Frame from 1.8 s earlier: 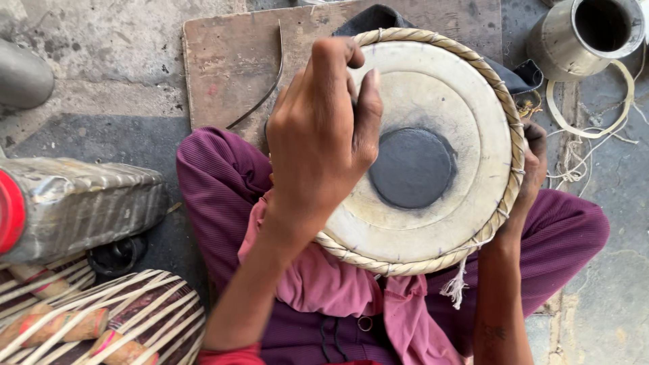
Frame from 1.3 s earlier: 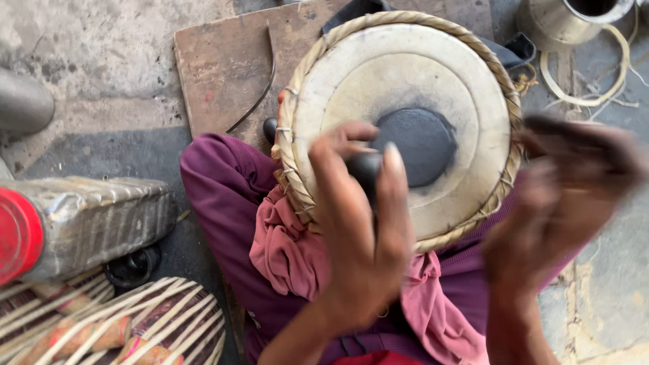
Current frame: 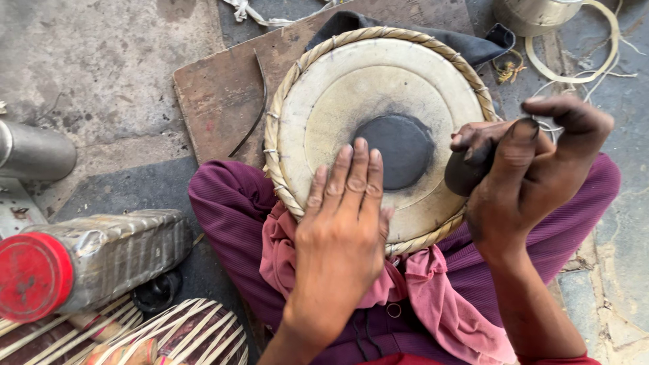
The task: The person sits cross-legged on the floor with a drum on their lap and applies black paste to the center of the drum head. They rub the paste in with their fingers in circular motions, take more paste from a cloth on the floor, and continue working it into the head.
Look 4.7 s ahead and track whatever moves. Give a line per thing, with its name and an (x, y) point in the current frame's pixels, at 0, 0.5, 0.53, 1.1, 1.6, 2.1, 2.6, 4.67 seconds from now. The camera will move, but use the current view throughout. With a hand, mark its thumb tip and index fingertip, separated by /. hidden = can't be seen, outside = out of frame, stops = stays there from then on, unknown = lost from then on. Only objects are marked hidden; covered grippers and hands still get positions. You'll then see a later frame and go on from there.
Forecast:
tabla drum with black center: (379, 140) (379, 140) (379, 140) (413, 133) (426, 112) (430, 121) (431, 108) (394, 146)
smooth black polishing stone: (467, 167) (436, 166) (432, 169) hidden hidden outside hidden (520, 32)
left hand: (386, 209)/(372, 153) (395, 305)/(411, 277) (381, 298)/(394, 273) (382, 203)/(324, 164) (392, 196)/(342, 160) (400, 202)/(346, 165) (427, 174)/(370, 129) (322, 228)/(307, 175)
right hand: (529, 117)/(542, 107) (447, 109)/(443, 82) (439, 109)/(435, 82) (379, 70)/(379, 43) (371, 148)/(374, 115) (415, 10)/outside outside (510, 39)/(513, 32)

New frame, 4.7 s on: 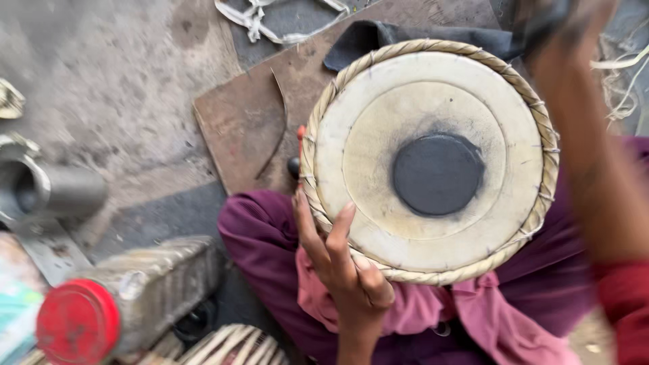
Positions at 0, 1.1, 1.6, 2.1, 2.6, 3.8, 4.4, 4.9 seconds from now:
tabla drum with black center: (430, 162) (431, 164) (422, 162) (434, 181) (428, 187) (422, 179) (419, 164) (408, 162)
smooth black polishing stone: (546, 25) hidden hidden hidden hidden (534, 116) (549, 108) (557, 103)
left hand: (366, 254)/(342, 199) (432, 239)/(411, 170) (408, 117)/(341, 56) (393, 123)/(356, 90) (421, 160)/(355, 87) (411, 146)/(353, 82) (410, 133)/(359, 54) (453, 233)/(442, 156)
right hand: (536, 35)/(538, 26) (466, 85)/(466, 81) (466, 83)/(458, 79) (502, 321)/(477, 266) (507, 339)/(485, 297) (546, 195)/(560, 171) (514, 115)/(518, 102) (567, 84)/(556, 86)

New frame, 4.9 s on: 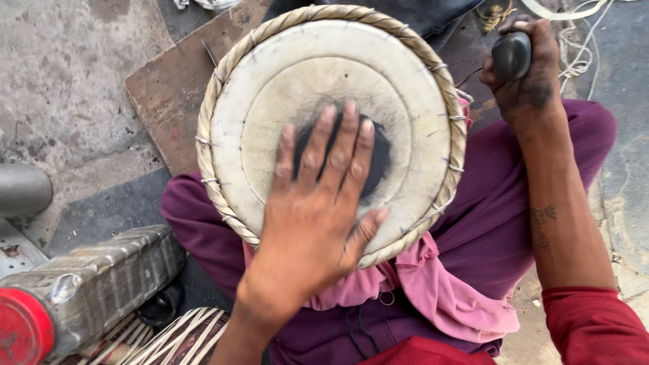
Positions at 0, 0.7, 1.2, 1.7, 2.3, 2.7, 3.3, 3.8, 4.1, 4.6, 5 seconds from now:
tabla drum with black center: (331, 137) (330, 140) (349, 113) (346, 93) (357, 76) (349, 97) (346, 82) (324, 80) (332, 63) (344, 134) (318, 133)
smooth black polishing stone: (512, 56) (494, 187) (353, 267) hidden hidden hidden hidden hidden (371, 111) hidden hidden
left hand: (383, 209)/(364, 129) (279, 246)/(248, 204) (307, 210)/(310, 183) (293, 177)/(313, 140) (295, 161)/(319, 127) (295, 160)/(321, 124) (289, 152)/(322, 116) (275, 143)/(236, 116) (291, 134)/(246, 132) (273, 219)/(239, 215) (268, 237)/(230, 218)
right hand: (521, 33)/(510, 37) (572, 90)/(511, 86) (342, 189)/(322, 164) unknown

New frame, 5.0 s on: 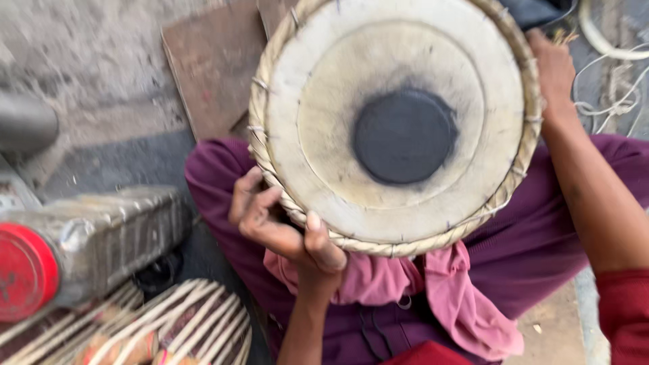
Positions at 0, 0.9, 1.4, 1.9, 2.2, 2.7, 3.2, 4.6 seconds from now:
tabla drum with black center: (393, 114) (398, 109) (349, 32) (312, 35) (332, 57) (422, 109) (430, 114) (469, 90)
smooth black polishing stone: hidden hidden hidden (450, 79) (481, 101) (598, 184) (429, 174) (516, 76)
left hand: (318, 213)/(279, 187) (303, 208)/(288, 168) (190, 34)/(221, 24) outside (206, 144)/(220, 103) (395, 215)/(374, 186) (374, 188)/(364, 141) (416, 176)/(368, 140)
right hand: (516, 55)/(528, 55) (502, 87)/(502, 76) (459, 159)/(466, 153) (437, 92)/(449, 67) (465, 72)/(456, 59) (588, 154)/(611, 132) (478, 97)/(452, 91) (531, 14)/(524, 12)

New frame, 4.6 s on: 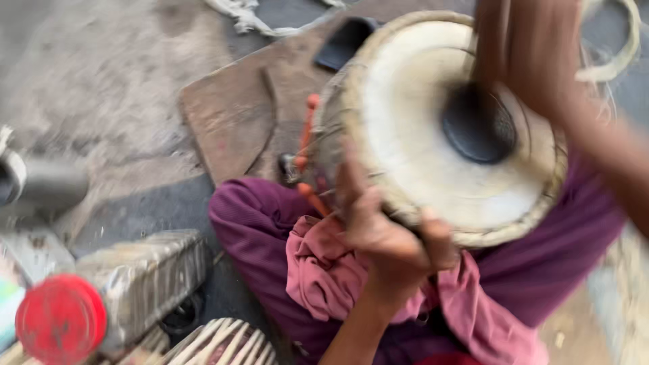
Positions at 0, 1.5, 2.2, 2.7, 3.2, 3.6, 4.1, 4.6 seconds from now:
tabla drum with black center: (451, 130) (406, 158) (406, 158) (406, 158) (406, 158) (400, 157) (396, 157) (385, 136)
smooth black polishing stone: (487, 117) hidden hidden hidden (469, 280) stops
left hand: (418, 202)/(372, 175) (446, 232)/(416, 167) (463, 237)/(427, 144) (439, 227)/(418, 175) (433, 202)/(391, 126) (451, 210)/(436, 125) (459, 269)/(454, 195) (457, 291)/(462, 235)
right hand: (495, 60)/(489, 58) (435, 255)/(434, 259) (436, 257)/(427, 256) (438, 264)/(435, 265) (570, 169)/(581, 160) (467, 73)/(462, 61) (483, 14)/(493, 3) (452, 89)/(445, 75)

